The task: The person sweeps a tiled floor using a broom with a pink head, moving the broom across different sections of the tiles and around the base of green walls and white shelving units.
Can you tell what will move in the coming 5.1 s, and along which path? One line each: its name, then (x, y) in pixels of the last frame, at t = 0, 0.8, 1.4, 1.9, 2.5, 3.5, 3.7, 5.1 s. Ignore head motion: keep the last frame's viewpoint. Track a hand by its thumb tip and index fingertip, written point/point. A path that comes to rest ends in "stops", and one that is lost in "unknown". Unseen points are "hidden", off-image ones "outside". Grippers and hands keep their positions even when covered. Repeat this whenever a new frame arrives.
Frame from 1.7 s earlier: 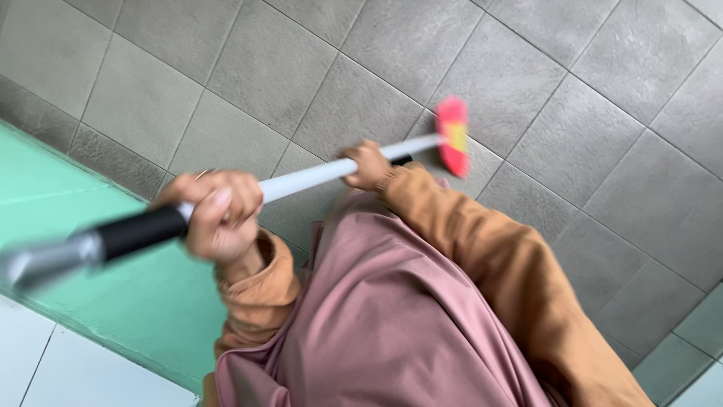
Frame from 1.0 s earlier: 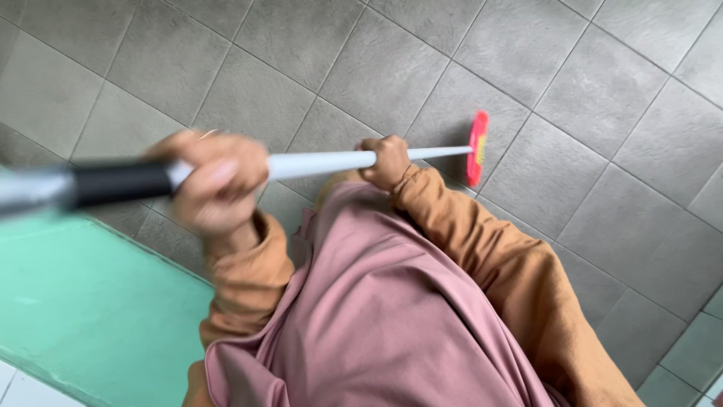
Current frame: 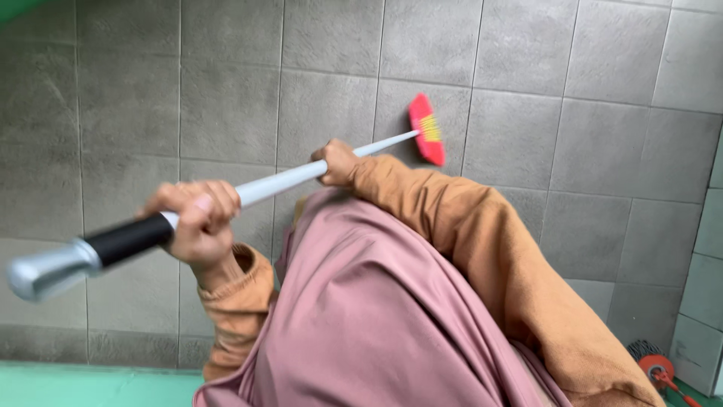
broom with pink head and pale handle: (305, 173) (278, 115) (301, 4) (321, 8) outside outside outside outside
left hand: (191, 200)/(181, 218) (159, 126)/(160, 139) outside outside outside outside outside outside
right hand: (314, 166)/(315, 168) (307, 116)/(302, 115) (296, 28)/(314, 44) (300, 39)/(317, 49) (381, 9)/(386, 16) outside outside outside

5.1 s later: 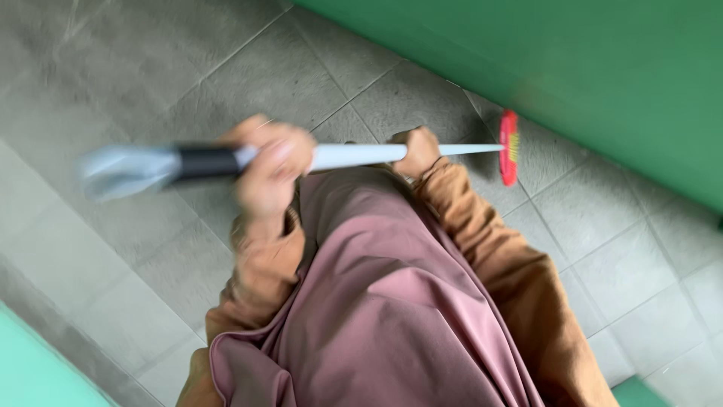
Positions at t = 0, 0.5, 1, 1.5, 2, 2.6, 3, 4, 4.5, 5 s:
broom with pink head and pale handle: (373, 154) (266, 148) (257, 221) (160, 220) (164, 282) (120, 266) (68, 140) outside (52, 25) (71, 86)
left hand: (284, 148)/(274, 158) (227, 219)/(214, 232) (104, 315)/(114, 336) (55, 365)/(38, 406) outside outside outside outside outside outside/(33, 149)
right hand: (389, 152)/(387, 150) (267, 128)/(277, 128) (279, 206)/(291, 206) (187, 200)/(201, 197) (194, 251)/(205, 246) (181, 227)/(187, 224) (124, 143)/(145, 134) (29, 60)/(52, 54) (127, 50)/(130, 45) (125, 89)/(126, 72)

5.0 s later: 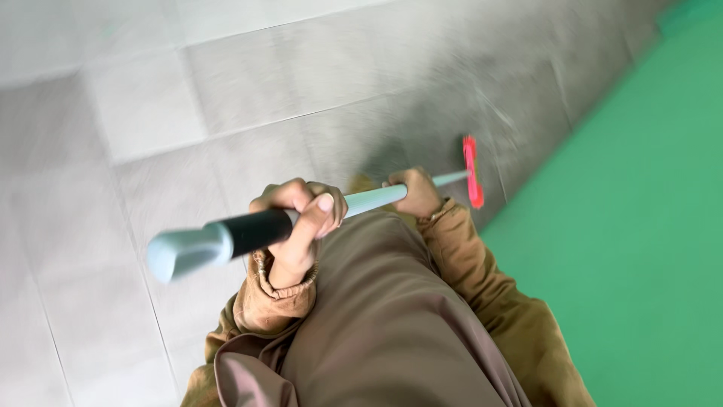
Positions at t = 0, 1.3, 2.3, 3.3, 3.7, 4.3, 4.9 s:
broom with pink head and pale handle: (381, 197) (183, 308) (142, 188) (83, 66) (166, 81) outside outside
left hand: (332, 203)/(310, 226) outside outside outside (22, 17)/(21, 59) outside outside
right hand: (386, 187)/(398, 195) (209, 262)/(215, 261) (161, 174)/(175, 178) (110, 86)/(140, 93) (215, 92)/(217, 92) (140, 24)/(149, 28) outside

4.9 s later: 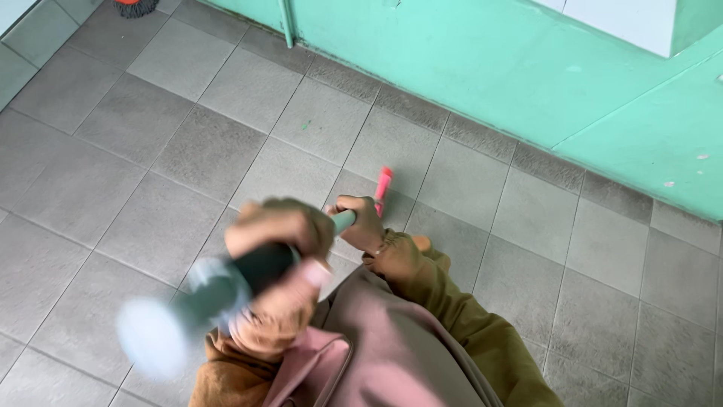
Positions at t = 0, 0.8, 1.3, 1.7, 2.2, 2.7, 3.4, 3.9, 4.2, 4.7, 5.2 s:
broom with pink head and pale handle: (342, 220) (412, 154) (447, 153) (455, 137) (449, 95) (420, 36) (408, 29) (447, 39) (443, 20) outside (532, 8)
left hand: (320, 266)/(301, 266) (457, 136)/(426, 154) (475, 93)/(460, 107) (493, 79)/(471, 106) (480, 22)/(468, 34) outside outside outside outside outside outside
right hand: (327, 212)/(343, 219) (386, 172)/(386, 169) (434, 169)/(435, 175) (417, 160)/(424, 161) (433, 120)/(433, 126) (410, 93)/(413, 91) (400, 60)/(401, 59) (436, 76)/(438, 69) (431, 43)/(431, 40) (496, 57)/(497, 53) (512, 52)/(515, 39)

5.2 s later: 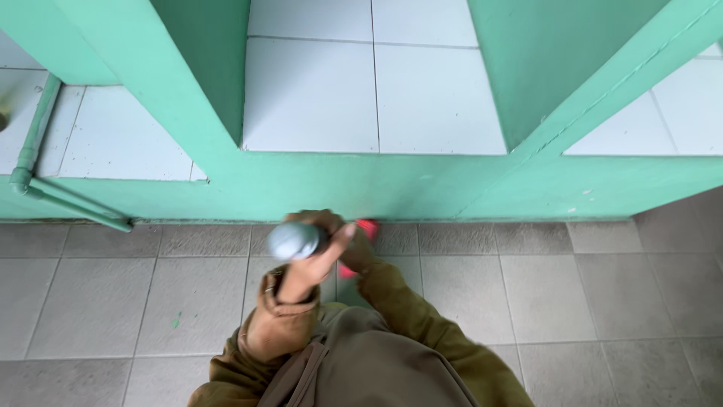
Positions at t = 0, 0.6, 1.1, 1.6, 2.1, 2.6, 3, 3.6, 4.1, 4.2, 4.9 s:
broom with pink head and pale handle: (311, 240) (287, 275) (380, 254) (435, 215) (523, 165) (570, 242) (623, 235) (389, 196) (342, 209) (323, 203) (332, 198)
left hand: (352, 230)/(335, 239) (358, 251)/(335, 261) (360, 223)/(345, 238) (451, 224)/(452, 213) (507, 144)/(513, 136) (543, 209)/(562, 209) (577, 196)/(620, 197) (433, 109)/(415, 106) (306, 159)/(296, 147) (282, 145)/(273, 129) (287, 161)/(271, 140)
right hand: (332, 247)/(329, 229) (340, 272)/(333, 256) (378, 262)/(382, 256) (348, 246)/(352, 245) (362, 206)/(365, 209) (417, 224)/(417, 229) (422, 239)/(420, 245) (369, 242)/(364, 249) (360, 226)/(355, 234) (336, 223)/(336, 229) (359, 208)/(353, 217)

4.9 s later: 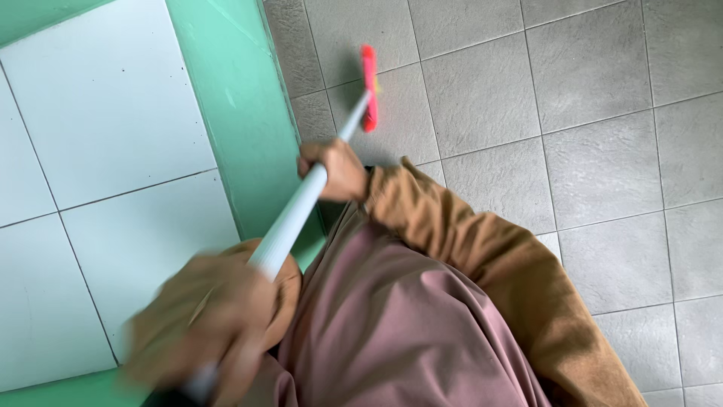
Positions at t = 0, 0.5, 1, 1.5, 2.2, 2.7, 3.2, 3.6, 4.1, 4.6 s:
broom with pink head and pale handle: (303, 201) (328, 155) (263, 72) (269, 23) (313, 36) (382, 28) outside outside outside outside
left hand: (277, 288)/(252, 322) (226, 129)/(212, 130) outside outside outside outside outside outside outside outside
right hand: (300, 163)/(314, 168) (345, 160)/(346, 159) (304, 103)/(306, 100) (294, 39)/(303, 53) (335, 53)/(344, 71) (396, 59)/(399, 67) outside/(467, 13) (529, 28)/(520, 52) outside (610, 13)/(607, 34)

